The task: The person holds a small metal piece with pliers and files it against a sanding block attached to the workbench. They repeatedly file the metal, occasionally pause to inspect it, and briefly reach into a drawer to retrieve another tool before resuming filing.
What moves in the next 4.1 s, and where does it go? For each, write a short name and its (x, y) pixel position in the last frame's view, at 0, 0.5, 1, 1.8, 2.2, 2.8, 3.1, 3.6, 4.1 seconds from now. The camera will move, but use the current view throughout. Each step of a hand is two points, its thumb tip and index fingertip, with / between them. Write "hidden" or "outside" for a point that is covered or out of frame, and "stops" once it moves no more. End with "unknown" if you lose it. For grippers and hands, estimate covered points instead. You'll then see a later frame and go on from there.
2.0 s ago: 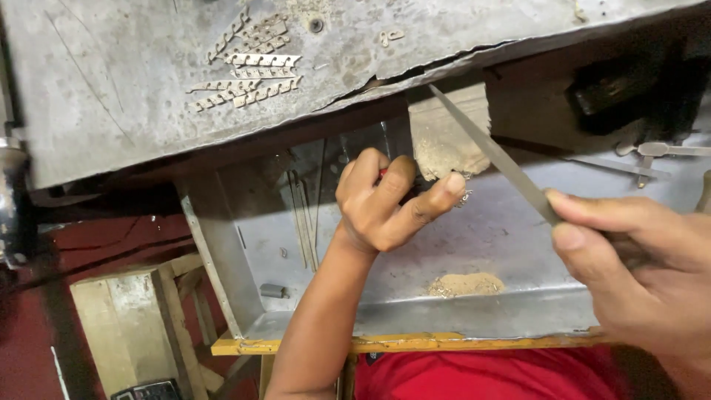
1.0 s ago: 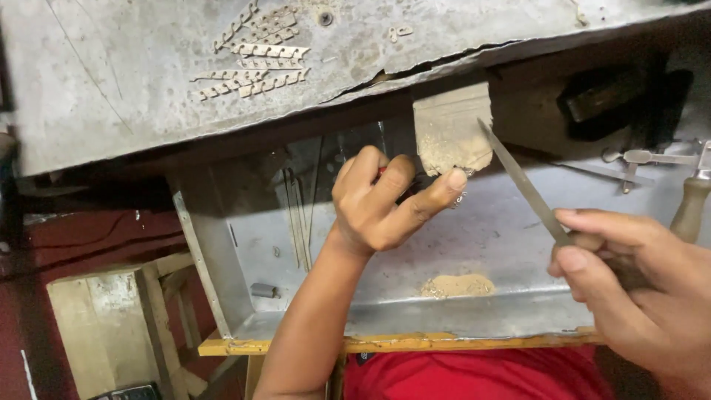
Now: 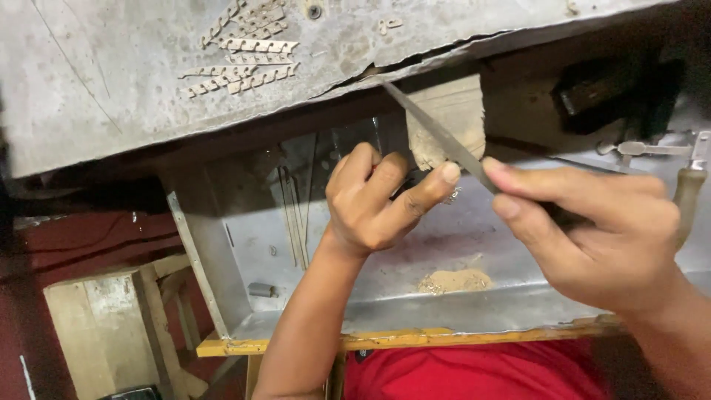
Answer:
flat metal hand file: (469, 162) (587, 145) (568, 147) (495, 194) (531, 208) (527, 225) (460, 164) (489, 191) (519, 219)
red-handled pliers: (394, 174) (373, 240) (397, 206) (399, 183) (395, 181) (395, 182) (398, 180) stops
small silver metal piece: (440, 220) (428, 250) (453, 190) hidden hidden hidden hidden hidden hidden
left hand: (441, 179)/(454, 172) (400, 244)/(411, 257) (422, 196)/(443, 198) (439, 177)/(453, 173) (439, 174)/(449, 171) (446, 171)/(449, 173) (439, 182)/(450, 172) (443, 181)/(453, 173) (441, 167)/(456, 172)
right hand: (508, 202)/(511, 171) (613, 156)/(617, 150) (583, 166)/(582, 166) (527, 236)/(523, 207) (565, 239)/(553, 213) (554, 250)/(543, 223) (501, 206)/(492, 178) (517, 222)/(515, 196) (542, 245)/(535, 220)

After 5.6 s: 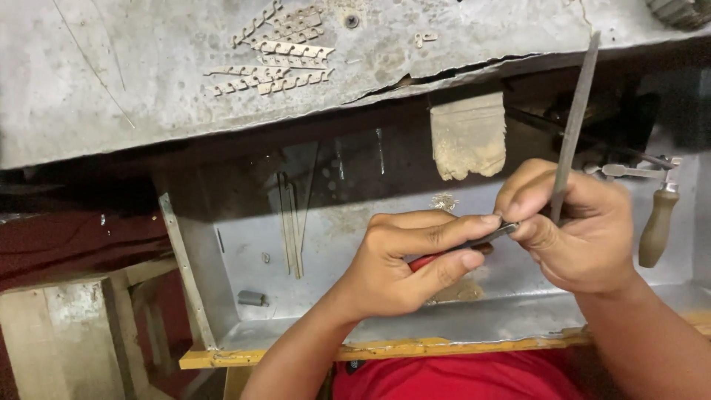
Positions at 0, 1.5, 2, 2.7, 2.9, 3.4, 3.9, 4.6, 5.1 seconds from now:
flat metal hand file: (569, 144) (540, 221) (522, 178) (534, 239) (513, 210) (534, 237) (623, 132) (627, 142) (559, 226)
red-handled pliers: (444, 253) (413, 192) (412, 191) (415, 193) (415, 188) (420, 191) (441, 221) (444, 249) (426, 206)
small silver metal piece: (512, 227) (473, 175) hidden hidden hidden (480, 176) (501, 197) (512, 212) (485, 179)
left hand: (478, 259)/(492, 222) (462, 179)/(477, 186) (461, 175)/(477, 182) (463, 181)/(479, 186) (461, 183)/(480, 186) (462, 179)/(484, 188) (457, 222)/(477, 205) (471, 237)/(493, 216) (449, 189)/(482, 191)
right hand: (512, 228)/(515, 218) (575, 255)/(560, 223) (548, 222)/(537, 192) (569, 270)/(550, 238) (536, 247)/(529, 217) (558, 271)/(554, 241) (522, 207)/(524, 180) (522, 209)/(526, 200) (571, 273)/(599, 218)

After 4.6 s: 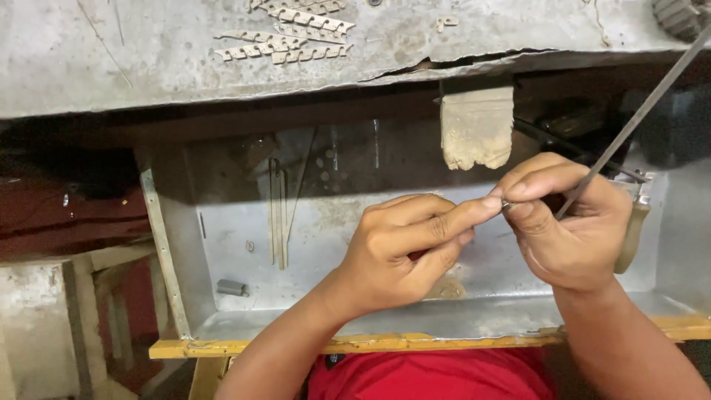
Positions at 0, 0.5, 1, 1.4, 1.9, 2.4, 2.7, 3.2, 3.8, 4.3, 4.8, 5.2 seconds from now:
flat metal hand file: (617, 142) (545, 224) (524, 222) (545, 212) (551, 138) (618, 145) (612, 157) (552, 185) (487, 170) (523, 206) (550, 231) (535, 190)
red-handled pliers: (438, 237) (422, 194) (418, 181) (418, 182) (420, 188) (441, 237) (441, 234) (425, 190) (420, 180) stops
small silver metal piece: (505, 204) (482, 171) (484, 169) (481, 167) (484, 166) (504, 204) (502, 202) (485, 168) stops
left hand: (463, 227)/(489, 205) (445, 180)/(479, 181) (455, 174)/(482, 178) (460, 172)/(483, 174) (454, 180)/(478, 173) (474, 234)/(491, 204) (471, 227)/(492, 203) (443, 176)/(483, 178) (423, 167)/(479, 179) (433, 170)/(481, 180) (446, 173)/(481, 179) (445, 170)/(483, 178)
right hand: (514, 203)/(518, 194) (552, 269)/(582, 217) (548, 256)/(534, 225) (566, 247)/(560, 215) (520, 197)/(531, 158) (509, 203)/(516, 196) (505, 204)/(514, 198) (553, 247)/(574, 180) (525, 218)/(523, 194) (547, 238)/(540, 215) (571, 261)/(563, 233) (568, 247)/(560, 208)

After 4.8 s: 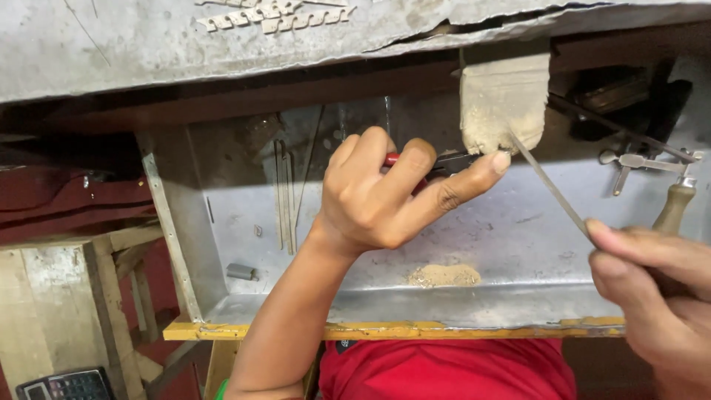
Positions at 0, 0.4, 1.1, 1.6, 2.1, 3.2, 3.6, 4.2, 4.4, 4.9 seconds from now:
flat metal hand file: (578, 220) (563, 175) (575, 228) (575, 191) (566, 158) (551, 150) (539, 166) (532, 156) (589, 115) (680, 140)
red-handled pliers: (431, 164) (435, 164) (435, 166) (432, 170) (433, 173) (433, 172) (438, 168) (439, 172) (437, 181) (470, 239)
small silver metal piece: (508, 152) (506, 150) (511, 154) (508, 153) (507, 152) (507, 148) (513, 151) (513, 150) (513, 151) (541, 216)
left hand: (462, 157)/(501, 164) (461, 154)/(505, 164) (468, 160)/(508, 163) (478, 163)/(503, 159) (476, 165)/(503, 158) (477, 161)/(505, 155) (486, 161)/(509, 156) (470, 163)/(508, 157) (461, 165)/(505, 162) (504, 255)/(526, 215)
right hand: (601, 253)/(593, 222) (599, 239)/(592, 195) (606, 268)/(596, 226) (598, 230)/(595, 197) (588, 212)/(585, 179) (579, 208)/(575, 174) (574, 206)/(571, 182) (562, 202)/(566, 181) (590, 188)/(601, 145) (552, 212)/(546, 203)

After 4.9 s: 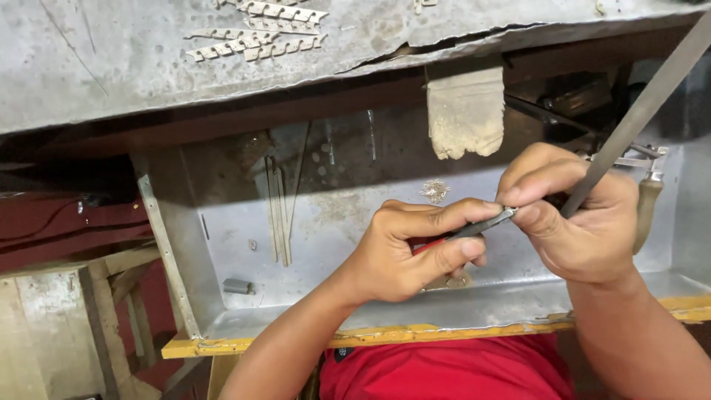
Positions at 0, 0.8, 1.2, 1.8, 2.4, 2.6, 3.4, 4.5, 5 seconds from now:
flat metal hand file: (622, 136) (620, 107) (543, 137) (496, 166) (507, 169) (555, 149) hidden (506, 203) (440, 189)
red-handled pliers: (447, 237) (439, 220) (420, 201) (418, 176) (419, 175) (404, 189) (415, 272) (310, 177) (273, 163)
small silver metal piece: (509, 211) (505, 201) (487, 162) (479, 154) (480, 151) (475, 167) (496, 263) outside outside
left hand: (478, 249)/(495, 211) (453, 218)/(492, 205) (438, 192)/(476, 174) (419, 173)/(476, 163) (424, 165)/(477, 157) (406, 176)/(463, 178) (444, 270)/(475, 269) (332, 156)/(320, 149) (288, 144)/(289, 142)
right hand: (518, 207)/(514, 200) (519, 202)/(508, 193) (551, 203)/(558, 143) (528, 208)/(529, 189) (537, 205)/(538, 189) (564, 191)/(557, 170) unknown

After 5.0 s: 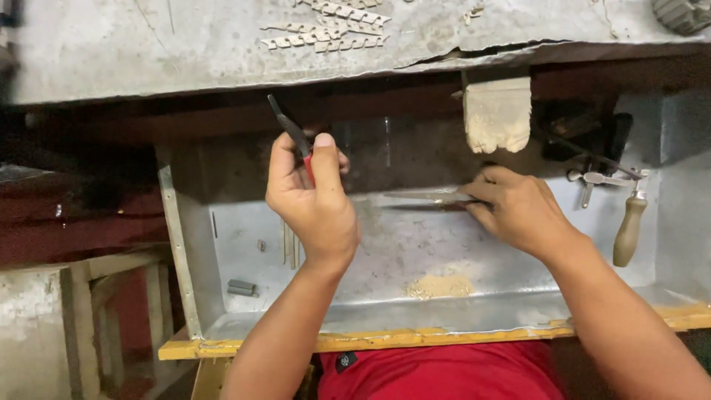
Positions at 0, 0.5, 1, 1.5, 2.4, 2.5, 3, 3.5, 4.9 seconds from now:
flat metal hand file: (447, 199) (505, 211) (617, 153) (622, 173) (550, 168) (543, 170) (521, 215) (528, 235) (526, 199)
red-handled pliers: (307, 156) (361, 177) (472, 213) (468, 219) (450, 182) (448, 181) (440, 172) (437, 168) (446, 167)
small silver metal piece: hidden hidden (527, 194) (514, 190) (501, 159) (499, 160) (486, 163) (488, 159) (499, 159)
left hand: (322, 139)/(323, 137) (375, 167)/(362, 124) (477, 207)/(515, 195) (460, 222)/(505, 188) (471, 177)/(499, 163) (470, 173)/(497, 165) (468, 180)/(488, 168) (461, 167)/(491, 165) (446, 152)/(498, 167)
right hand: (467, 205)/(465, 193) (497, 210)/(493, 197) (533, 190)/(521, 190) (516, 203)/(512, 185) (561, 200)/(568, 171) (556, 204)/(564, 182) (543, 260)/(549, 227) (566, 280)/(546, 238) (563, 232)/(540, 200)

